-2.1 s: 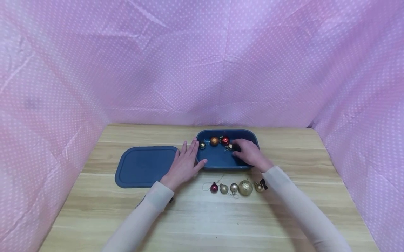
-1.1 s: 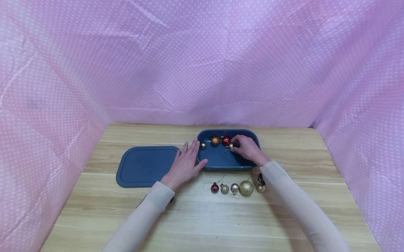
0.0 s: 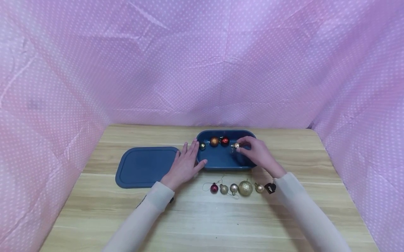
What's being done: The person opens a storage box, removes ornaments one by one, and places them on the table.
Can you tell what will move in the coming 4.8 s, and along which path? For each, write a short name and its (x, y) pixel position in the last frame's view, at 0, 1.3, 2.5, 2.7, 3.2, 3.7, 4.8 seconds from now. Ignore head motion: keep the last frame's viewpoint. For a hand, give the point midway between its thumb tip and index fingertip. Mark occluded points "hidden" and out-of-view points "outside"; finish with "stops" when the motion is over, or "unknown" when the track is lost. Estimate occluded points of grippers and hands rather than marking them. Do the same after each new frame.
small pale gold ornament: (237, 146) (258, 155) (275, 173) (276, 176) (275, 181) (273, 183) (271, 187)
right hand: (237, 147) (259, 157) (276, 176) (277, 178) (276, 183) (274, 186) (273, 188)

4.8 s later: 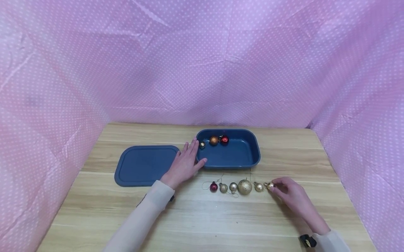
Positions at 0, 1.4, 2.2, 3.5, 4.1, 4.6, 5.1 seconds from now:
shiny bright red ornament: (225, 140) (225, 140) (225, 140) (224, 143) (228, 141) (233, 141) (238, 145)
right hand: (272, 187) (237, 146) (225, 140) (223, 143) (226, 141) (232, 142) (238, 145)

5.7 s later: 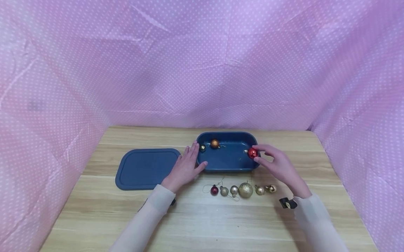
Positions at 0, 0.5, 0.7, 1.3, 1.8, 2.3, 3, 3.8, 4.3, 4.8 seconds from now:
shiny bright red ornament: (252, 153) (266, 159) (270, 161) (280, 166) (283, 175) (286, 180) (284, 184) (284, 187) stops
right hand: (253, 154) (267, 160) (271, 163) (282, 167) (285, 176) (287, 182) (285, 186) (286, 189) (290, 181) (280, 172)

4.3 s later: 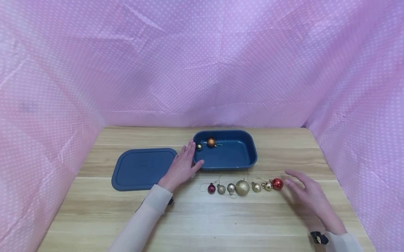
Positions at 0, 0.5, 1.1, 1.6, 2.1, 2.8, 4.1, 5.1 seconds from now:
orange glitter ornament: (211, 142) (211, 142) (211, 142) (211, 142) (211, 142) (211, 142) (216, 144) (229, 154)
right hand: (286, 178) (276, 169) (240, 156) (218, 149) (210, 147) (209, 145) (213, 145) (226, 156)

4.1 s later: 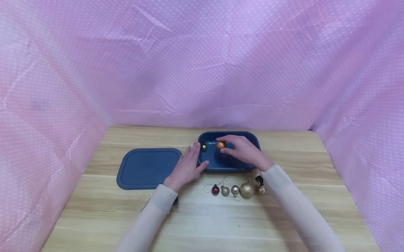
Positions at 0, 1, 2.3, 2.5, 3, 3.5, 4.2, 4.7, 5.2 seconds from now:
orange glitter ornament: (221, 145) (234, 156) (228, 189) (228, 192) (228, 195) (228, 200) stops
right hand: (218, 146) (231, 158) (227, 191) (226, 195) (225, 200) (226, 203) (225, 204) (228, 178) (216, 151)

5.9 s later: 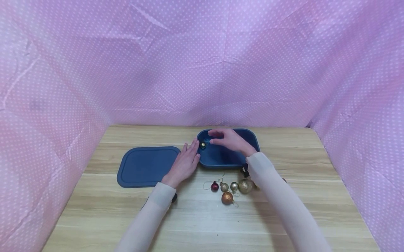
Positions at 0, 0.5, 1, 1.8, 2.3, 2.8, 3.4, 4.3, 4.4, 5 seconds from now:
small shiny gold ornament: (203, 146) (203, 146) (203, 146) (203, 145) (205, 144) (208, 139) (213, 139) (224, 148) (225, 149) (234, 159)
right hand: (208, 138) (203, 140) (202, 144) (202, 146) (203, 144) (206, 138) (211, 139) (223, 149) (224, 150) (233, 161)

